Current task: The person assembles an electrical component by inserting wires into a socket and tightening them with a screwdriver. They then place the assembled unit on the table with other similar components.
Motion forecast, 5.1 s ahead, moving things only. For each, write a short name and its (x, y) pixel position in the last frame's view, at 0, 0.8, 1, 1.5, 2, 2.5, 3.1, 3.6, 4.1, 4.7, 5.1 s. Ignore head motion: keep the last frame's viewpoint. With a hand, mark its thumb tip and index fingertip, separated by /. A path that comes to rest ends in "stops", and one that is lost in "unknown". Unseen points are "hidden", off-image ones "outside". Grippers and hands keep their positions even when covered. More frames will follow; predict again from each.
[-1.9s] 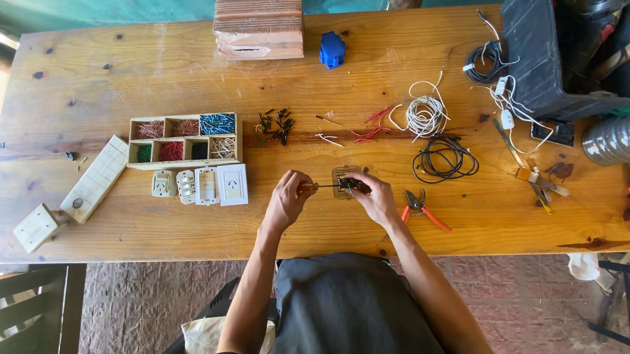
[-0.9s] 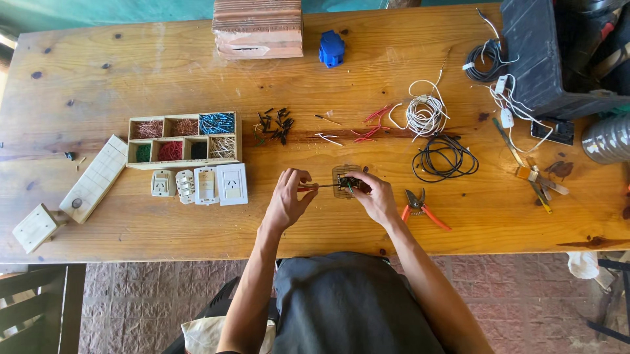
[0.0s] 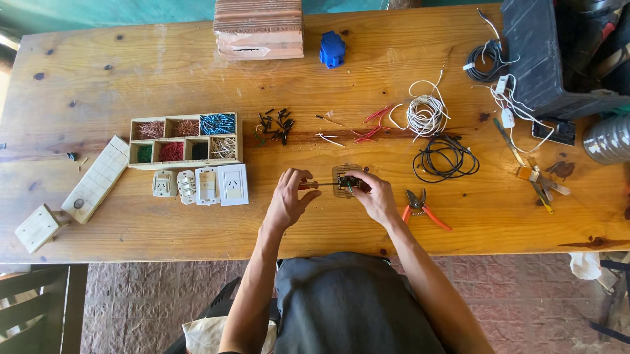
red-handled screwdriver: (314, 184) (315, 184) (314, 184) (314, 186) (314, 186) (314, 188) (309, 195) (305, 198) (313, 191) (314, 191) (329, 186)
socket with translucent brown frame: (345, 182) (345, 182) (346, 182) (346, 182) (346, 183) (345, 184) (345, 187) (341, 196) stops
left hand: (320, 193)/(312, 179) (318, 185)/(313, 182) (321, 193)/(311, 178) (318, 192)/(311, 184) (317, 191)/(311, 185) (318, 189)/(309, 188) (310, 194)/(304, 194) (305, 199)/(302, 198) (314, 191)/(313, 189) (312, 192)/(314, 189) (334, 197)/(332, 186)
right hand: (349, 187)/(347, 172) (348, 187)/(346, 173) (350, 187)/(347, 172) (348, 187)/(345, 173) (348, 189)/(345, 174) (347, 190)/(344, 175) (347, 194)/(345, 179) (343, 202)/(340, 190) (346, 202)/(343, 195) (346, 197)/(344, 193) (345, 197)/(343, 192)

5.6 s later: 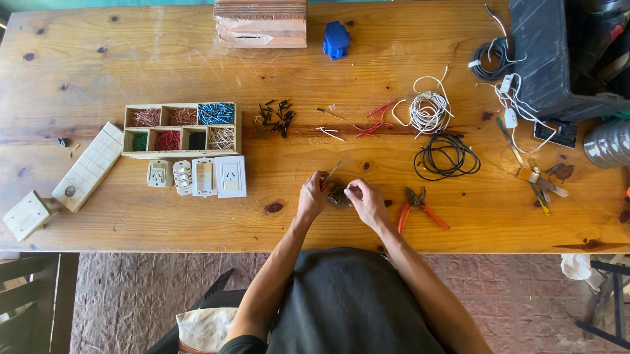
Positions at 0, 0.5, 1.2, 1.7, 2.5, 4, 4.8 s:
red-handled screwdriver: (326, 179) (291, 172) (242, 165) (257, 173) (302, 201) (309, 189) (312, 181)
socket with translucent brown frame: (338, 195) (335, 195) (335, 195) (335, 195) (336, 194) (342, 178) (344, 176)
short green wire piece: (346, 189) (339, 168) (264, 137) (259, 130) stops
left hand: (333, 184)/(328, 176) (297, 174)/(299, 177) (248, 167)/(255, 180) (259, 176)/(267, 185) (299, 207)/(296, 200) (308, 190)/(308, 186) (311, 182)/(308, 177)
right hand: (348, 188)/(349, 185) (341, 172)/(341, 167) (266, 149)/(270, 144) (304, 158)/(301, 156) (335, 207)/(343, 186) (341, 192)/(349, 169) (342, 189)/(352, 166)

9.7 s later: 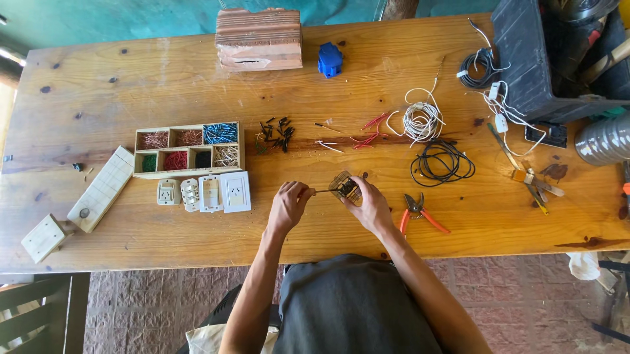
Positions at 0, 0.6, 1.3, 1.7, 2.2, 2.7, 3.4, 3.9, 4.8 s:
red-handled screwdriver: (313, 192) (313, 193) (313, 194) (308, 197) (316, 190) (322, 189) (291, 184) (277, 184) (312, 189)
socket with translucent brown frame: (345, 187) (346, 186) (344, 186) (351, 189) (338, 201) stops
short black wire piece: hidden hidden hidden hidden hidden hidden (322, 169) (290, 148) hidden
left hand: (316, 190)/(310, 192) (317, 196)/(312, 190) (316, 194)/(310, 196) (310, 201)/(301, 204) (327, 198)/(321, 196) (330, 198)/(323, 197) (296, 183)/(299, 192) (276, 183)/(281, 188) (314, 190)/(319, 190)
right hand: (343, 199)/(352, 177) (343, 197)/(353, 175) (342, 198)/(352, 177) (347, 199)/(358, 180) (334, 213)/(343, 192) (336, 207)/(335, 201) (321, 175)/(324, 173) (289, 155)/(292, 151) (345, 222)/(343, 220)

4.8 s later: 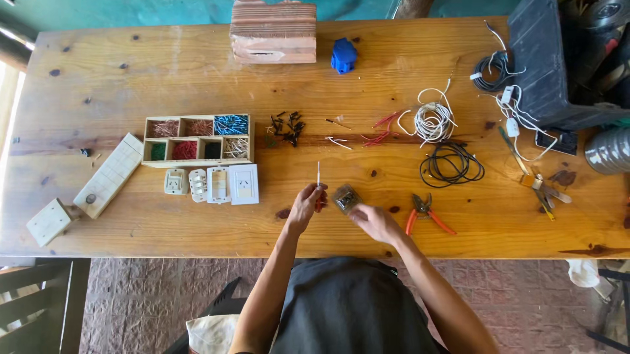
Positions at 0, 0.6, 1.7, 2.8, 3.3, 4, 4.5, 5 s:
red-handled screwdriver: (319, 185) (369, 191) (355, 198) (336, 203) stops
socket with translucent brown frame: (345, 199) (346, 196) (337, 198) (165, 199) (158, 190) (142, 186) (134, 184) (134, 184)
left hand: (321, 186)/(326, 187) (355, 195)/(347, 179) (324, 191)/(329, 184) (161, 196)/(166, 193) (158, 185)/(161, 180) (171, 187)/(165, 176) (198, 201)/(189, 179) (214, 197)/(204, 179)
right hand: (352, 219)/(350, 217) (364, 204)/(366, 196) (357, 194)/(355, 199) (194, 208)/(193, 192) (188, 199)/(181, 187) (225, 212)/(238, 175) (232, 206)/(237, 176) (235, 212)/(247, 177)

